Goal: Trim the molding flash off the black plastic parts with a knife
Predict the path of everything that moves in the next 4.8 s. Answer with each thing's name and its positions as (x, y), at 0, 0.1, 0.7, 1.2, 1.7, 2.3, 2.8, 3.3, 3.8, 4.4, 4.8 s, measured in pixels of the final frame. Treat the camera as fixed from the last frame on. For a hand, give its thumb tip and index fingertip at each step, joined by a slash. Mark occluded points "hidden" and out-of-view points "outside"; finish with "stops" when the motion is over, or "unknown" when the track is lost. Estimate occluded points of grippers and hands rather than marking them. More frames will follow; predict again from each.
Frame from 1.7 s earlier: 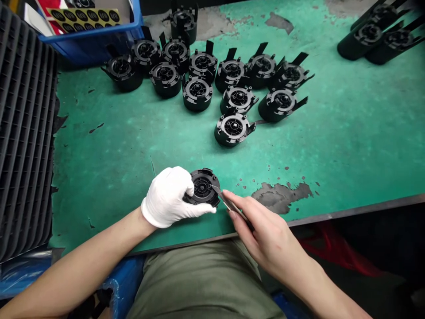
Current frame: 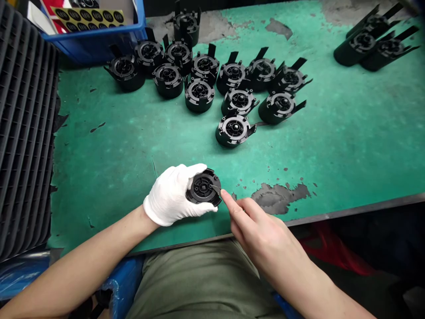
metal utility knife: (223, 198) (223, 198) (221, 196) (233, 190) (233, 181) (218, 189) (216, 188) (218, 191) (220, 194) (245, 187) (232, 186)
left hand: (218, 208)/(203, 166) (218, 207)/(203, 167) (217, 207)/(204, 167) (201, 184)/(198, 159) (209, 206)/(211, 166) (213, 218)/(214, 168) (213, 216)/(215, 167) (213, 216)/(214, 168) (213, 214)/(215, 167) (215, 219)/(208, 173) (214, 222)/(212, 171)
right hand: (240, 218)/(224, 193) (243, 218)/(225, 193) (246, 216)/(223, 193) (254, 203)/(231, 186) (241, 183)/(239, 179) (234, 183)/(226, 182) (233, 188)/(230, 187) (239, 190)/(235, 192) (241, 197)/(234, 200) (251, 192)/(247, 186) (241, 190)/(234, 181)

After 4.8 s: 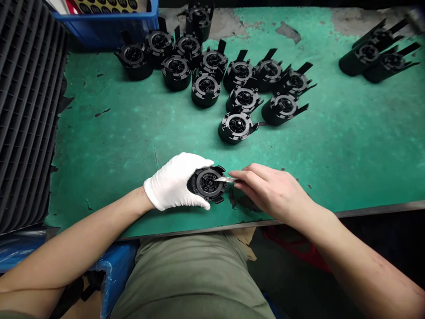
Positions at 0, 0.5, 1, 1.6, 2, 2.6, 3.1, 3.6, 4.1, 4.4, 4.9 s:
left hand: (210, 213)/(213, 164) (211, 211)/(214, 170) (214, 209)/(211, 176) (213, 208)/(211, 176) (212, 208)/(213, 173) stops
right hand: (239, 184)/(233, 175) (238, 178)/(231, 172) (242, 177)/(232, 173) (245, 178)/(234, 175) (246, 182)/(234, 176) (241, 177)/(234, 172) (240, 178)/(231, 172) (238, 179)/(230, 172) (244, 179)/(231, 174) (241, 173)/(227, 170) (241, 177)/(231, 171)

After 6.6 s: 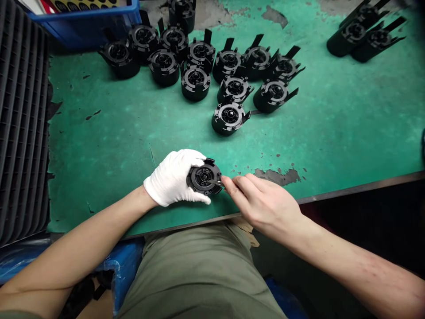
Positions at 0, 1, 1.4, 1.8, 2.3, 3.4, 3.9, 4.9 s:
metal utility knife: (220, 183) (222, 171) (219, 170) (220, 174) (226, 177) (219, 166) (219, 167) (220, 177)
left hand: (209, 206)/(204, 165) (212, 202)/(199, 161) (213, 200)/(204, 154) (213, 199)/(204, 155) (212, 200)/(190, 165) (212, 198)/(206, 150) stops
right hand: (239, 188)/(227, 177) (229, 176)/(227, 167) (228, 173)/(226, 169) (232, 180)/(229, 179) (233, 182)/(231, 173) (228, 166)/(223, 162) (229, 165)/(224, 162) (232, 176)/(223, 171)

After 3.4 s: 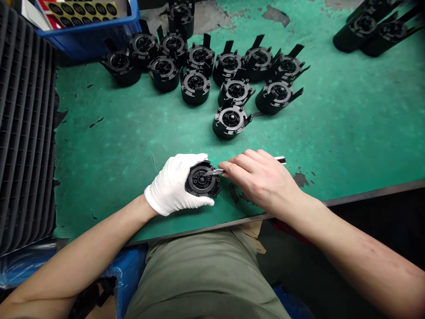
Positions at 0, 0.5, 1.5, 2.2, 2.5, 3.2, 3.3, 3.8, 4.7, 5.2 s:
metal utility knife: (220, 172) (221, 173) (221, 183) (228, 172) (226, 172) (227, 176) (227, 176) (223, 180) (226, 187) (227, 202)
left hand: (214, 205)/(206, 155) (215, 205)/(207, 157) (215, 206)/(208, 156) (214, 201)/(196, 162) (216, 198)/(209, 161) (216, 197)/(209, 163) (216, 197)/(209, 164) (215, 200)/(207, 166) (213, 203)/(193, 180) (214, 212)/(210, 161)
right hand: (230, 171)/(224, 168) (230, 171)/(225, 167) (234, 182)/(225, 176) (237, 177)/(232, 170) (234, 176)/(231, 169) (238, 179)/(232, 171) (238, 180)/(232, 172) (236, 186)/(229, 175) (229, 194)/(222, 184) (237, 202)/(231, 192)

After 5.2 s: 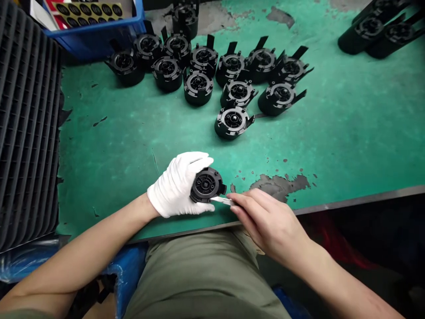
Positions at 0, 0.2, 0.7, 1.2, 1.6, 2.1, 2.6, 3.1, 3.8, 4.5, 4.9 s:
metal utility knife: (228, 202) (232, 183) (228, 182) (228, 182) (228, 181) (229, 185) (230, 189) (235, 191) (227, 180) (226, 183) (226, 184)
left hand: (215, 212)/(211, 161) (216, 207)/(210, 172) (217, 206)/(209, 176) (216, 206)/(207, 177) (215, 206)/(205, 178) (215, 206)/(205, 178) (215, 207)/(204, 178) (215, 207)/(203, 176) (211, 217)/(219, 167) stops
right hand: (238, 203)/(233, 192) (239, 192)/(234, 182) (236, 187)/(233, 178) (241, 184)/(232, 178) (240, 184)/(233, 176) (243, 188)/(236, 179) (244, 194)/(238, 182) (243, 197)/(237, 188) (241, 182)/(231, 174) (246, 184)/(233, 178) (244, 182)/(229, 178)

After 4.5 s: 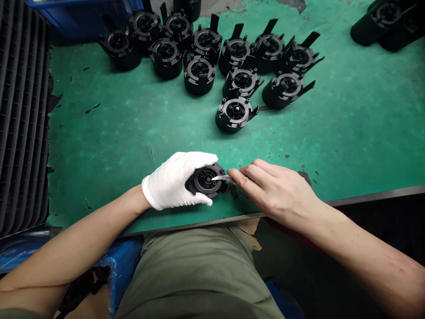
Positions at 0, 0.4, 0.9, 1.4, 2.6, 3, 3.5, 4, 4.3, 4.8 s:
black round plastic part: (207, 180) (207, 180) (206, 179) (198, 178) (202, 179) (202, 179) (202, 165) (193, 168) (205, 171) (188, 178)
metal utility knife: (226, 178) (225, 179) (233, 171) (230, 164) (220, 171) (221, 179) (254, 159) (259, 166) (254, 157) (249, 162)
left hand: (212, 208)/(219, 160) (212, 209)/(219, 161) (210, 204)/(217, 156) (203, 205)/(201, 147) (210, 208)/(215, 155) (211, 206)/(212, 155) (196, 170)/(191, 135) (206, 188)/(183, 144) (223, 193)/(189, 147) (178, 165)/(172, 145)
right hand: (246, 179)/(233, 173) (244, 177)/(229, 173) (244, 174)/(236, 165) (240, 169)/(231, 159) (234, 168)/(227, 166) (235, 177)/(227, 177) (257, 170)/(251, 155) (259, 172)/(250, 160) (257, 167)/(251, 159) (259, 166)/(247, 159)

